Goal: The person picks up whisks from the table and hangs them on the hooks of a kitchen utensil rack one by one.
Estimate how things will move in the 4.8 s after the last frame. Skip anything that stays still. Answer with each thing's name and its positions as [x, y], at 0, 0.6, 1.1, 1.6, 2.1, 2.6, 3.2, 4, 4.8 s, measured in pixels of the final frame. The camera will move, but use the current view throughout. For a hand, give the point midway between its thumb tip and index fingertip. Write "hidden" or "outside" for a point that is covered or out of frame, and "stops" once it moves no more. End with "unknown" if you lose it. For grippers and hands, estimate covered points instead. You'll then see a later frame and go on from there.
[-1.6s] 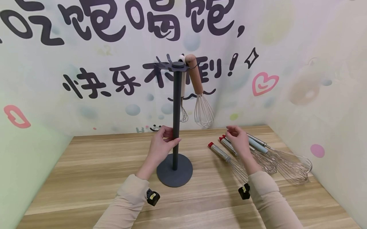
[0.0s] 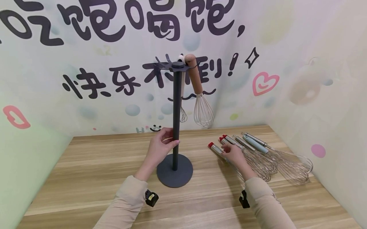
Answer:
steel whisk with red cap: [227, 158] [227, 159] [227, 159] [228, 158] [227, 153] [229, 143] [233, 132] [228, 119] [226, 107]
right hand: [221, 151] [222, 154] [222, 154] [222, 153] [221, 147] [224, 135] [228, 121] [224, 107] [222, 96]

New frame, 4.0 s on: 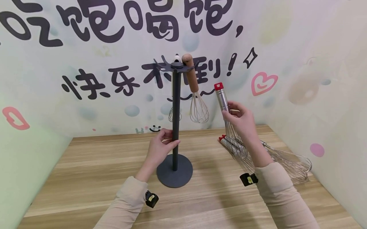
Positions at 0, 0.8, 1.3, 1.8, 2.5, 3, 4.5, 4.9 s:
steel whisk with red cap: [227, 118] [224, 107] [220, 104] [215, 104] [213, 104] [216, 104] [207, 107] [202, 108]
right hand: [223, 107] [221, 96] [217, 91] [213, 90] [211, 91] [212, 90] [204, 96] [199, 98]

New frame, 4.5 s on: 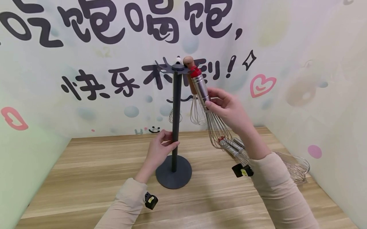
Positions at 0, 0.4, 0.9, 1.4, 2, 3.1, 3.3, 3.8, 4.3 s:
steel whisk with red cap: [207, 109] [202, 109] [195, 109] [194, 110] [189, 109] [185, 104] stops
right hand: [204, 97] [199, 99] [195, 101] [195, 103] [194, 107] [210, 112] [213, 114] [223, 120] [228, 128]

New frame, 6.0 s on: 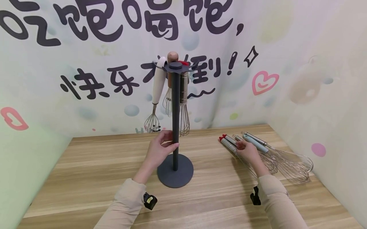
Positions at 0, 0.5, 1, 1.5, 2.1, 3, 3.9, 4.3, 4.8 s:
steel whisk with red cap: [237, 153] [238, 153] [237, 155] [236, 155] [236, 153] [229, 140] [223, 127] [221, 120] [218, 113]
right hand: [235, 148] [236, 150] [233, 151] [232, 153] [232, 150] [223, 132] [219, 118] [217, 111] [216, 105]

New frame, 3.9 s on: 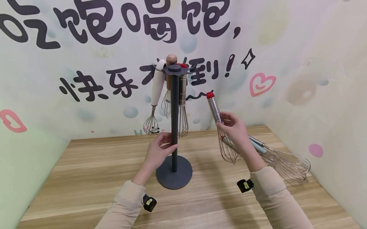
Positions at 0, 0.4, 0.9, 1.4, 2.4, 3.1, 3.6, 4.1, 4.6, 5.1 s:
steel whisk with red cap: [220, 127] [218, 120] [217, 113] [215, 107] [211, 103] [201, 108] [196, 108] [194, 109] stops
right hand: [217, 119] [215, 112] [214, 106] [213, 100] [207, 98] [199, 101] [194, 104] [191, 106] stops

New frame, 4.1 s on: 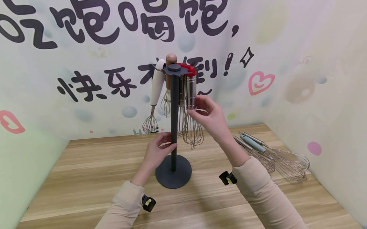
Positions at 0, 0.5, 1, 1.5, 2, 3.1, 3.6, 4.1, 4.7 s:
right hand: [189, 105] [189, 106] [190, 107] [197, 110] [208, 115] [232, 132] [238, 138] [239, 142] [240, 144]

